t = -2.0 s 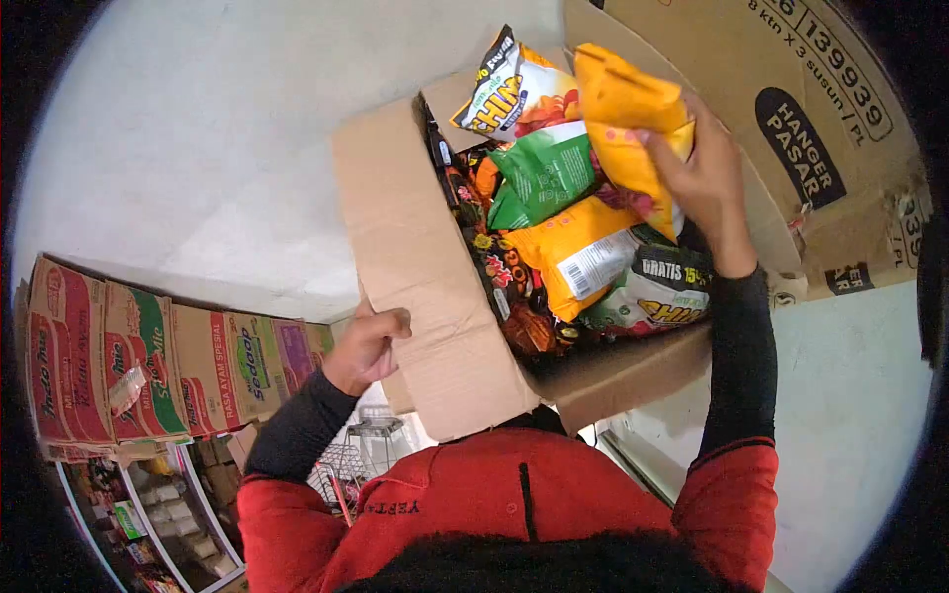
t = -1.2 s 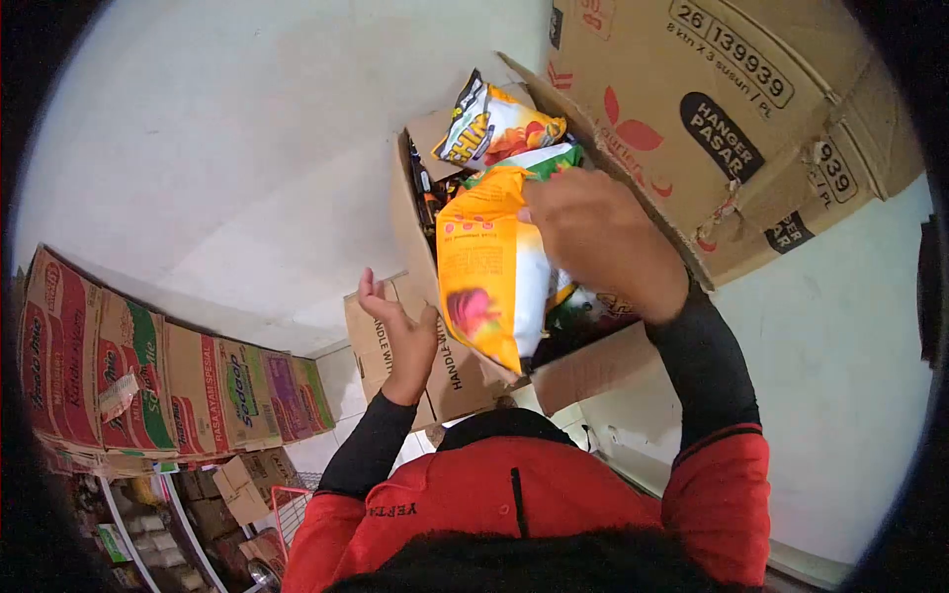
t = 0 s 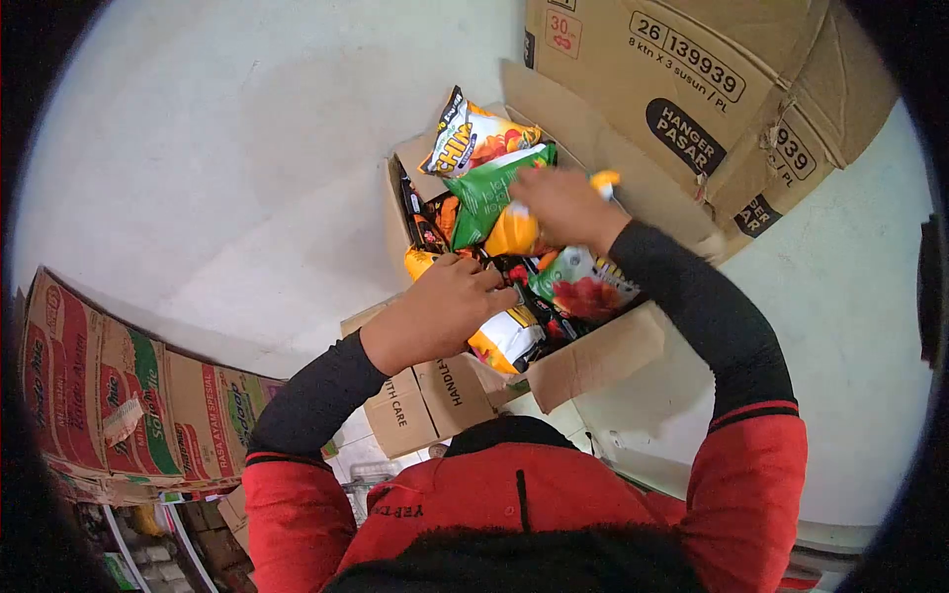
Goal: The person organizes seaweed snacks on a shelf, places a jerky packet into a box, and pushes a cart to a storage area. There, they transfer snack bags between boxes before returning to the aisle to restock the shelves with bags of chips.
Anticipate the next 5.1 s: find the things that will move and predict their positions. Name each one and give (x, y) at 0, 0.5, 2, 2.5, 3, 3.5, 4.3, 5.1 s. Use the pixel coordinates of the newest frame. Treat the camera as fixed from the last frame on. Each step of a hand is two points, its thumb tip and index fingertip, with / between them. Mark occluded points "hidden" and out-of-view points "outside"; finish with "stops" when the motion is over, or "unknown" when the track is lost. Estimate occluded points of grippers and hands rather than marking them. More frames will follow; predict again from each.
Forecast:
orange and white snack bag: (482, 316) (486, 309) (632, 283) (587, 310) stops
orange and white snack bag: (476, 139) (476, 139) (476, 139) (466, 143) (505, 97) (470, 106) (468, 176) (499, 165)
green and white snack bag: (583, 285) (583, 285) (562, 271) (572, 258) stops
cardboard box with red lettering: (531, 252) (531, 252) (531, 252) (541, 247) (535, 249) (516, 232) (533, 249) (533, 249)
left hand: (467, 333)/(506, 301) (474, 319)/(505, 294) (636, 297)/(619, 270) (428, 214)/(416, 192) (422, 170)/(420, 129) (390, 108)/(376, 120) (462, 193)/(456, 170) (353, 255)/(368, 234)
right hand: (542, 225)/(520, 194) (566, 266)/(560, 195) (593, 210)/(590, 187) (490, 143)/(493, 93) (510, 109)/(524, 76) (481, 122)/(464, 91) (472, 170)/(466, 125) (641, 322)/(651, 264)

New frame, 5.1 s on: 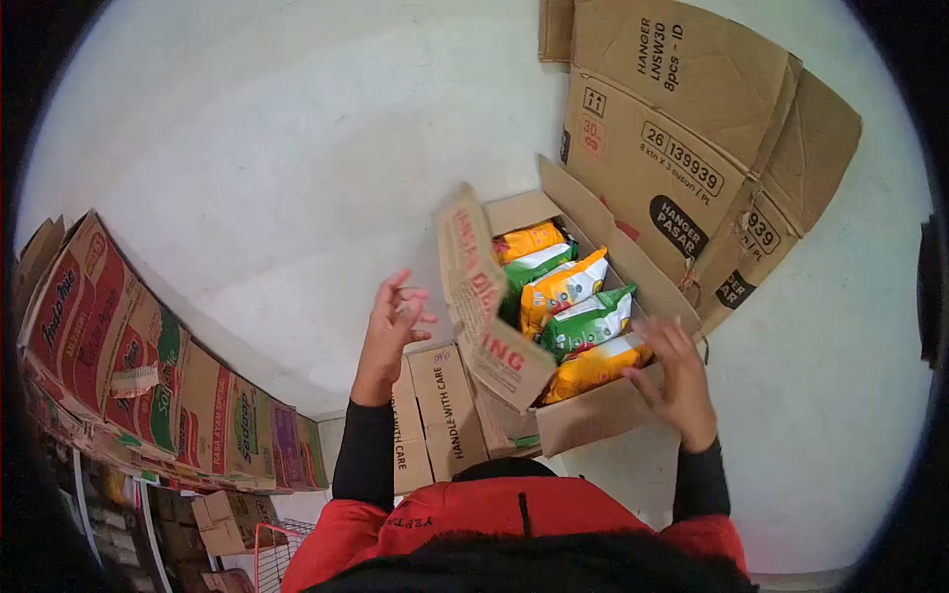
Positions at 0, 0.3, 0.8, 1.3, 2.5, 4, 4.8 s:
left hand: (411, 291)/(420, 281) (544, 374)/(543, 341) (483, 403)/(493, 392) (567, 345)/(544, 272) (556, 348)/(519, 271) (555, 341)/(515, 271) (347, 589)/(326, 562)
right hand: (629, 375)/(640, 327) (648, 386)/(669, 357) (576, 371)/(589, 317) (597, 343)/(590, 300) (550, 282)/(557, 255) (550, 291)/(556, 244) (539, 237)/(527, 205)

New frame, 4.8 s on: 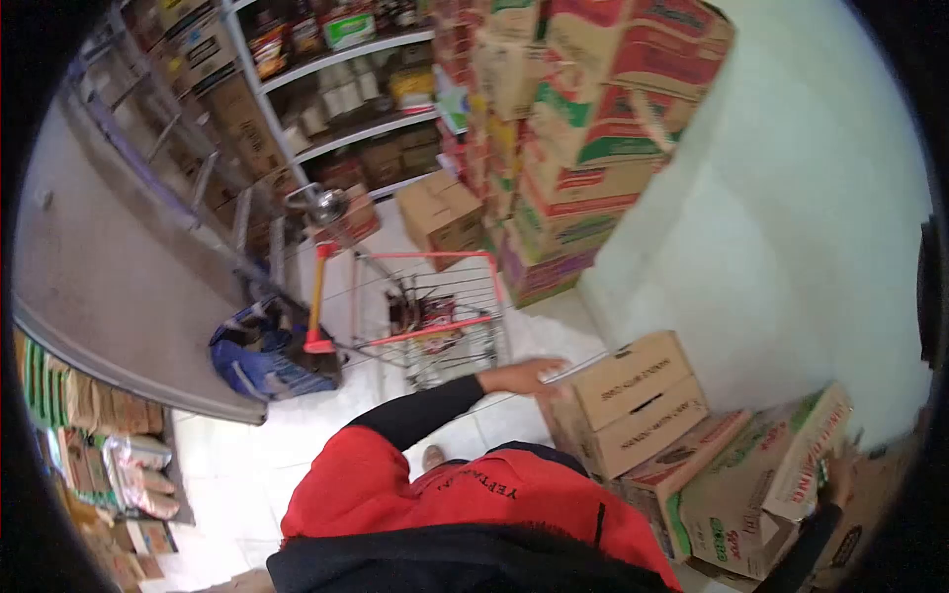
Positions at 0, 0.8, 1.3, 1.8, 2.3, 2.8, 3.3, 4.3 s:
cardboard box with red lettering: (759, 489) (768, 440) stops
red-trimmed wire shopping cart: (423, 314) (399, 301) (399, 330) (376, 338) (360, 343) (352, 307) stops
plain brown cardboard box: (440, 216) (440, 216) (440, 216) (440, 216) (440, 216) (440, 216) (442, 214) (410, 164)
left hand: (559, 398)/(565, 365) (334, 355)/(322, 347) (360, 417)/(347, 417) (364, 407)/(359, 416) (373, 367)/(368, 368) (395, 192)/(393, 188) (434, 195)/(436, 189) (362, 167)/(366, 163)
right hand: (829, 456)/(843, 440) (570, 369)/(575, 349) (606, 300)/(607, 292) (466, 239)/(466, 236) (431, 212)/(432, 203) (442, 206)/(445, 184) (449, 203)/(450, 190) (440, 116)/(439, 114)

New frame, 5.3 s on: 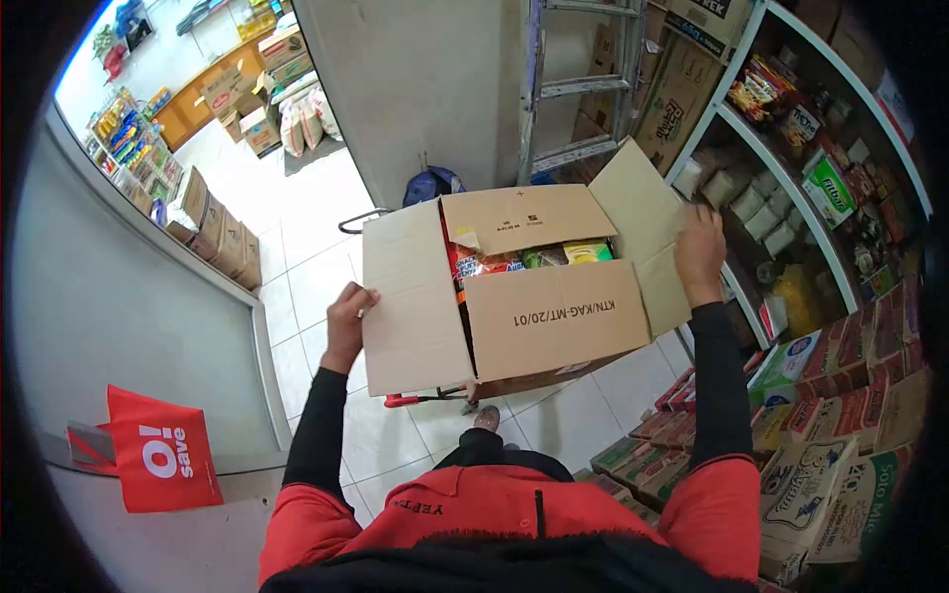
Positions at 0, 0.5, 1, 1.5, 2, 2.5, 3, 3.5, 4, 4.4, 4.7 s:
red-trimmed wire shopping cart: (452, 388) (452, 388) (452, 388) (404, 396) (345, 450) (367, 468) (327, 370) (304, 259) (281, 203) (270, 164) (259, 151)
plain brown cardboard box: (537, 282) (523, 294) (519, 301) (489, 320) (394, 369) (281, 357) (243, 264) (243, 173) (234, 138) (235, 115) (223, 112)
green Chitato Lite chip bag: (569, 255) (563, 300) (563, 300) (511, 302) (395, 354) (244, 336) (210, 232) (222, 144) (218, 115) (224, 95) (214, 94)
left hand: (375, 298)/(373, 296) (407, 328)/(411, 280) (396, 272)/(397, 200) (360, 256)/(343, 259) (254, 397)/(244, 409) (219, 463)/(216, 472) (204, 365)/(209, 371) (214, 232)/(208, 232) (212, 166)/(210, 168) (215, 129)/(213, 132) (209, 122)/(207, 125)
right hand: (675, 223)/(683, 213) (562, 323)/(590, 342) (453, 380)/(489, 375) (408, 417)/(432, 411) (374, 500)/(383, 468) (308, 416)/(300, 412) (261, 243)/(257, 241) (257, 174)/(254, 149) (246, 134)/(238, 125) (248, 106)/(243, 95) (237, 101)/(231, 92)

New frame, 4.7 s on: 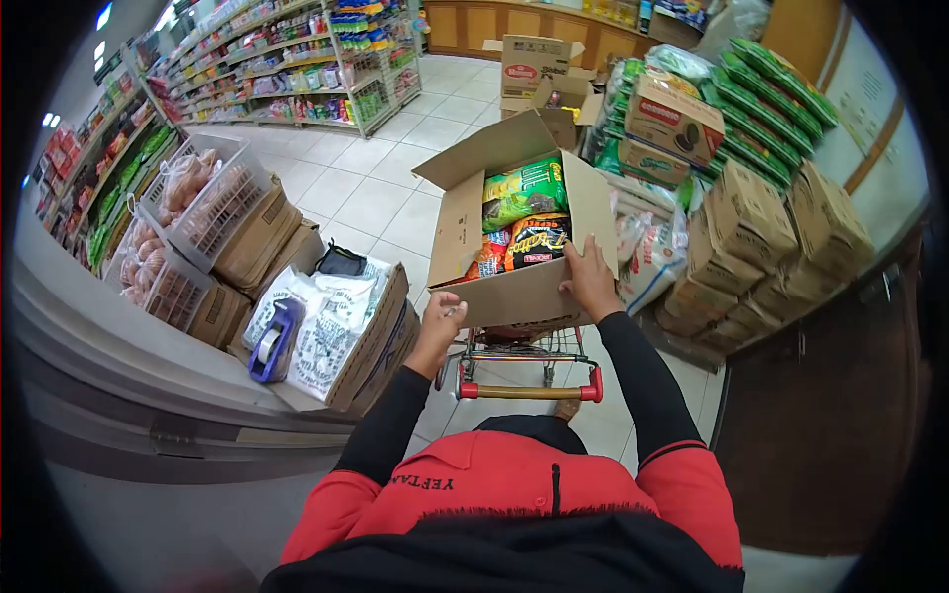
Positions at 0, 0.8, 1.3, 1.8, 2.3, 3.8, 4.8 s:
red-trimmed wire shopping cart: (526, 359) (476, 161) (429, 124) (373, 109) (307, 127) (158, 253) (118, 300)
plain brown cardboard box: (519, 225) (442, 62) (393, 56) (327, 71) (261, 106) (126, 256) (94, 285)
green Chitato Lite chip bag: (525, 191) (427, 88) (375, 82) (309, 103) (251, 137) (133, 277) (110, 290)
left hand: (466, 305)/(457, 300) (420, 158)/(414, 160) (379, 131)/(373, 135) (347, 126)/(343, 129) (286, 140)/(283, 145) (146, 270)/(146, 273) (113, 314)/(113, 320)
right hand: (566, 287)/(568, 245) (472, 131)/(465, 116) (413, 101)/(404, 96) (354, 102)/(344, 98) (290, 125)/(282, 122) (150, 254)/(143, 253) (114, 291)/(113, 286)

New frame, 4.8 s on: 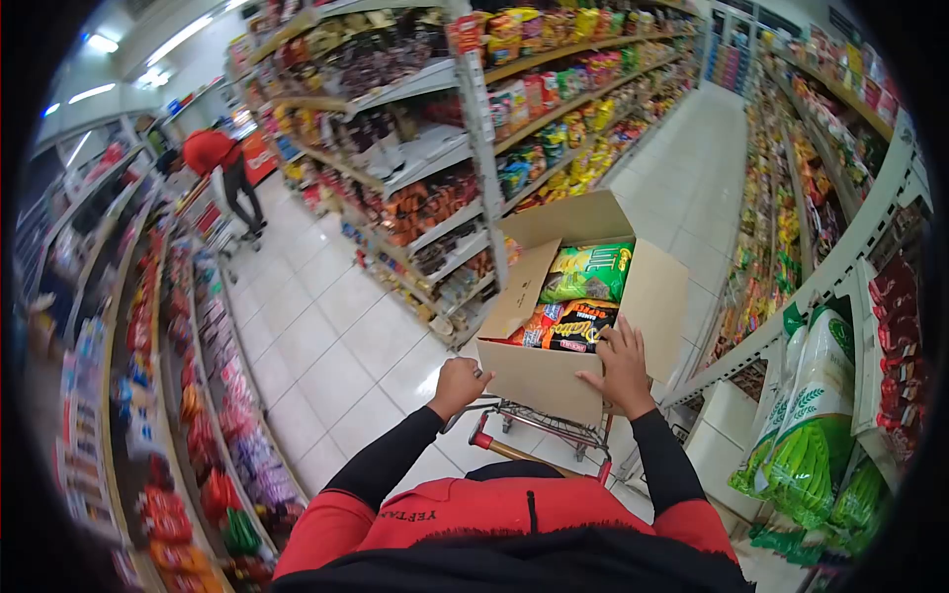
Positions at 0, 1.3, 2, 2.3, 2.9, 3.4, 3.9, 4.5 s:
red-trimmed wire shopping cart: (546, 430) (652, 162) (683, 123) (691, 107) (695, 100) (690, 102) stops
plain brown cardboard box: (578, 308) (658, 83) (678, 72) (682, 59) (684, 55) (684, 55) (677, 50) (675, 58)
green Chitato Lite chip bag: (587, 273) (675, 142) (683, 112) (682, 97) (674, 78) stops
left hand: (493, 374)/(473, 381) (640, 132)/(634, 132) (672, 101)/(667, 100) (679, 88)/(679, 92) (690, 90)/(688, 93) (645, 125)/(642, 129) (632, 81)/(630, 85) (641, 46)/(638, 47)
right hand: (583, 374)/(601, 351) (671, 134)/(678, 126) (691, 104)/(692, 99) (689, 92)/(689, 86) (697, 96)/(694, 94) (711, 99)/(708, 97) (675, 68)/(673, 63) (682, 50)/(682, 52)

